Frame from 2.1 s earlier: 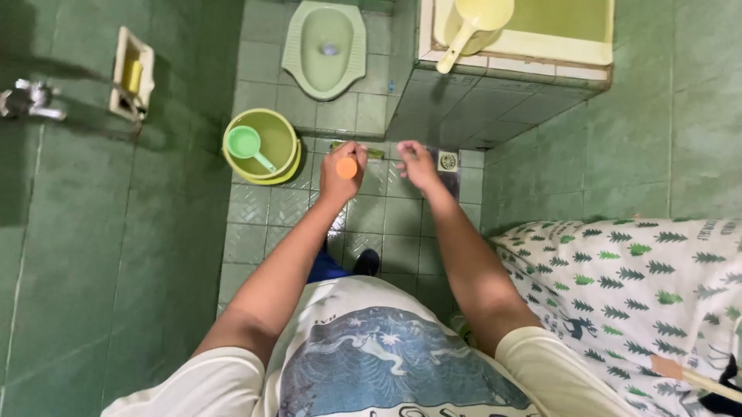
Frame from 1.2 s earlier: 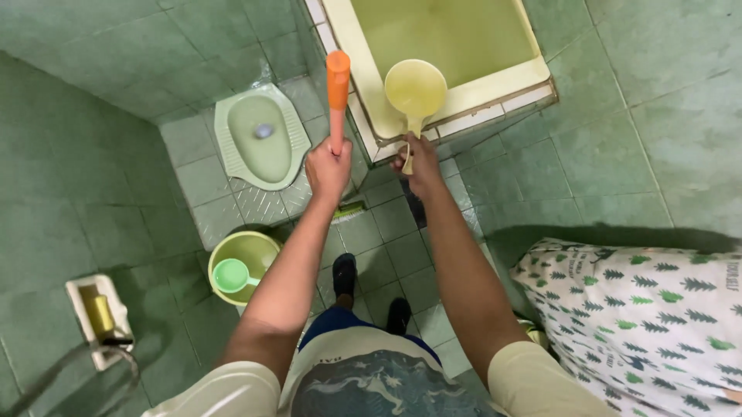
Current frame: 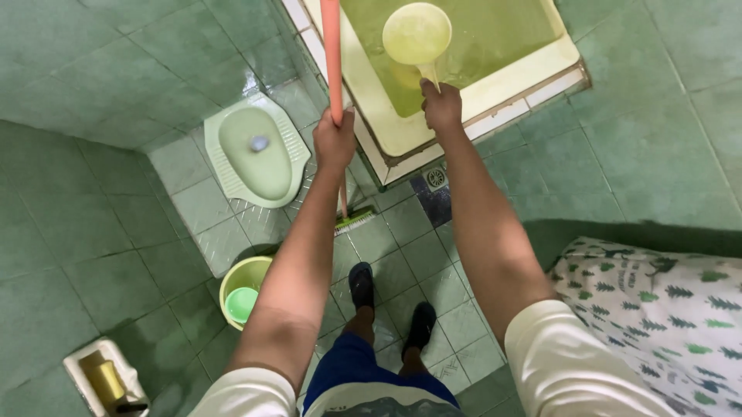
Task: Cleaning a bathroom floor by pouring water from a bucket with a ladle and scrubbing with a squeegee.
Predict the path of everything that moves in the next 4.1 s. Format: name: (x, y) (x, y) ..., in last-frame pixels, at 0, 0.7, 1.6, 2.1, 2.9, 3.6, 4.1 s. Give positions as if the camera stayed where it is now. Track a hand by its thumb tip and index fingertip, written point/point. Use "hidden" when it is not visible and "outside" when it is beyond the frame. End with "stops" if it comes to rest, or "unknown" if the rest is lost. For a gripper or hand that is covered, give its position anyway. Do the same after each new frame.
pale yellow plastic ladle: (419, 39) (544, 146) (529, 363) (523, 317) (527, 324) (516, 395) (524, 358)
orange-handled green floor brush: (336, 110) (388, 184) (435, 325) (457, 313) (447, 295) (464, 311) (460, 317)
left hand: (347, 113)/(343, 127) (402, 186)/(396, 199) (459, 331)/(459, 345) (477, 314)/(477, 333) (467, 299)/(467, 314) (482, 314)/(480, 329) (479, 319)/(474, 335)
right hand: (424, 79)/(433, 100) (536, 182)/(528, 199) (516, 379)/(511, 388) (518, 319)/(512, 322) (527, 335)/(515, 334) (517, 391)/(510, 394) (528, 358)/(521, 364)

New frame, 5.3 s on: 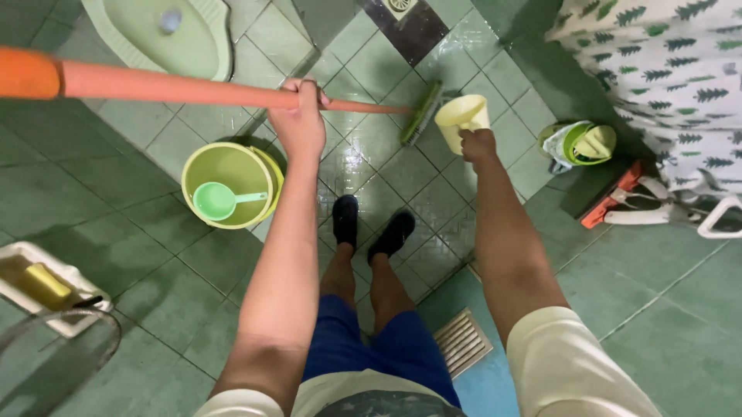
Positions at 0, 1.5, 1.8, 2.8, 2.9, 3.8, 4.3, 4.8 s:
pale yellow plastic ladle: (461, 122) outside outside outside outside outside outside (370, 120)
orange-handled green floor brush: (278, 98) (251, 137) (221, 115) outside outside (63, 4) (222, 141) (304, 244)
left hand: (309, 84)/(320, 102) (274, 110)/(282, 117) (246, 95)/(250, 102) outside/(85, 12) outside/(87, 19) (91, 1)/(121, 21) (240, 117)/(251, 124) (312, 214)/(319, 217)
right hand: (462, 129)/(464, 139) (441, 11)/(454, 0) outside outside outside outside (398, 23)/(401, 43) (404, 143)/(411, 152)

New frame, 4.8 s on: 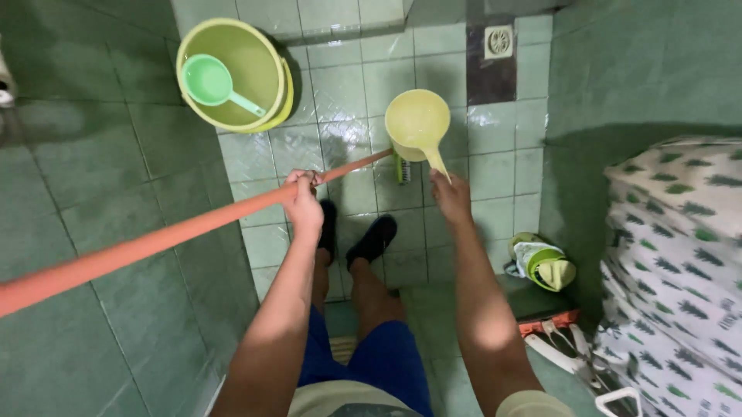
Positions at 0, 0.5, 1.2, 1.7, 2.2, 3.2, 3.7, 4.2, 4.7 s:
pale yellow plastic ladle: (419, 127) (351, 120) (354, 109) (337, 96) (354, 106) (450, 114) (618, 74) outside outside
orange-handled green floor brush: (282, 195) (267, 154) (267, 117) (266, 120) (295, 138) (334, 123) (384, 58) outside outside
left hand: (310, 172)/(315, 180) (294, 144)/(297, 152) (287, 111)/(278, 110) (288, 117)/(274, 113) (320, 134)/(311, 130) (360, 121)/(352, 115) (418, 83)/(404, 88) (399, 11)/(378, 11) (401, 0)/(393, 12)
right hand: (433, 171)/(431, 181) (371, 149)/(372, 159) (375, 136)/(375, 151) (344, 123)/(350, 132) (368, 134)/(367, 140) (453, 130)/(446, 132) (539, 117)/(522, 117) outside outside

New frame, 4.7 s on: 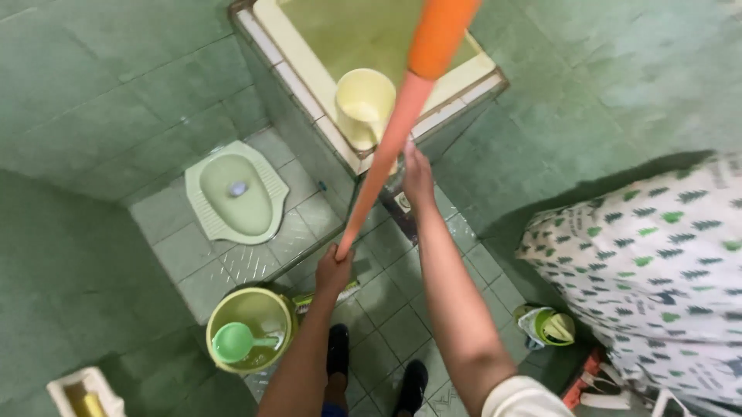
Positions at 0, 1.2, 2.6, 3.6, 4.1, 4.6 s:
pale yellow plastic ladle: (365, 109) (415, 193) stops
orange-handled green floor brush: (351, 232) (484, 373) (503, 411) (473, 393) (473, 391) (472, 403)
left hand: (349, 251)/(346, 255) (472, 356)/(475, 350) (488, 414)/(480, 413) (465, 403)/(454, 406) (453, 399)/(447, 401) (455, 410)/(448, 408)
right hand: (410, 142)/(400, 144) outside outside outside outside outside

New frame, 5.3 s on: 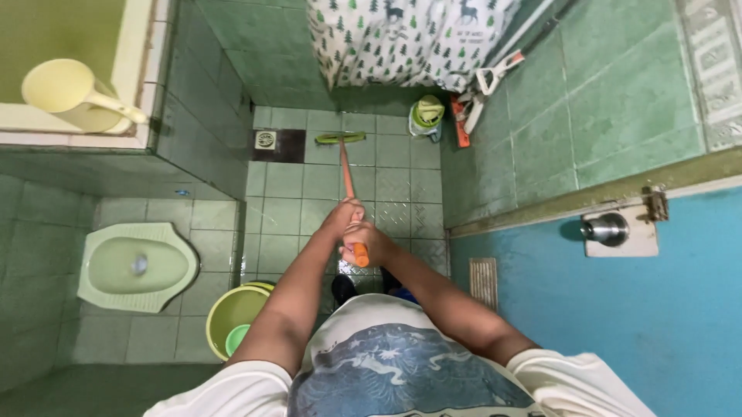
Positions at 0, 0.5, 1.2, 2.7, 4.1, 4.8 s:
orange-handled green floor brush: (350, 196) (350, 193) (359, 204) (360, 207) (404, 190) (434, 180)
left hand: (362, 215)/(357, 219) (365, 218)/(361, 222) (370, 234)/(361, 233) (374, 233)/(362, 234) (413, 216)/(401, 218) (443, 206)/(427, 208)
right hand: (338, 249)/(357, 251) (340, 247)/(359, 249) (347, 268)/(363, 266) (345, 265)/(365, 265) (397, 237)/(418, 243) (430, 225)/(451, 230)

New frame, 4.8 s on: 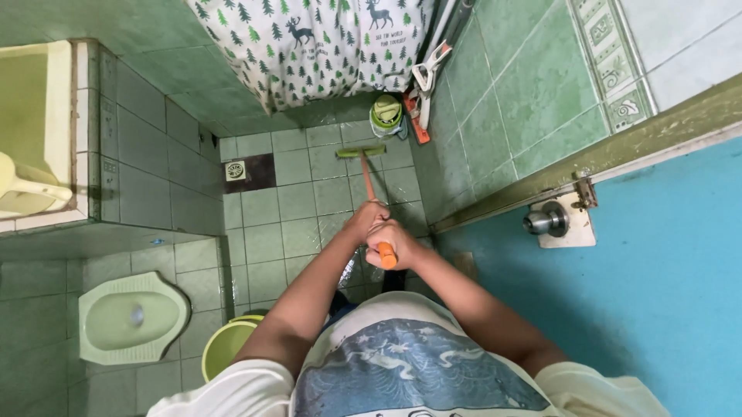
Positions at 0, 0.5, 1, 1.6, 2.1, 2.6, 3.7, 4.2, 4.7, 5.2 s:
orange-handled green floor brush: (371, 198) (371, 211) (362, 213) (339, 213) (320, 221) (318, 225) (315, 230) (311, 227) (304, 228) (294, 230)
left hand: (393, 219)/(378, 223) (388, 238)/(378, 240) (377, 237)/(369, 241) (365, 238)/(356, 238) (343, 240)/(338, 241) (340, 243)/(334, 244) (338, 249)/(328, 252) (336, 247)/(326, 248) (327, 251)/(323, 251) (314, 251)/(313, 256)
right hand: (365, 250)/(387, 252) (364, 273)/(385, 271) (355, 274)/(375, 273) (330, 270)/(352, 268) (308, 282)/(323, 277) (305, 289)/(323, 284) (304, 293)/(321, 288) (302, 294)/(317, 288) (296, 293)/(312, 286) (291, 293)/(308, 287)

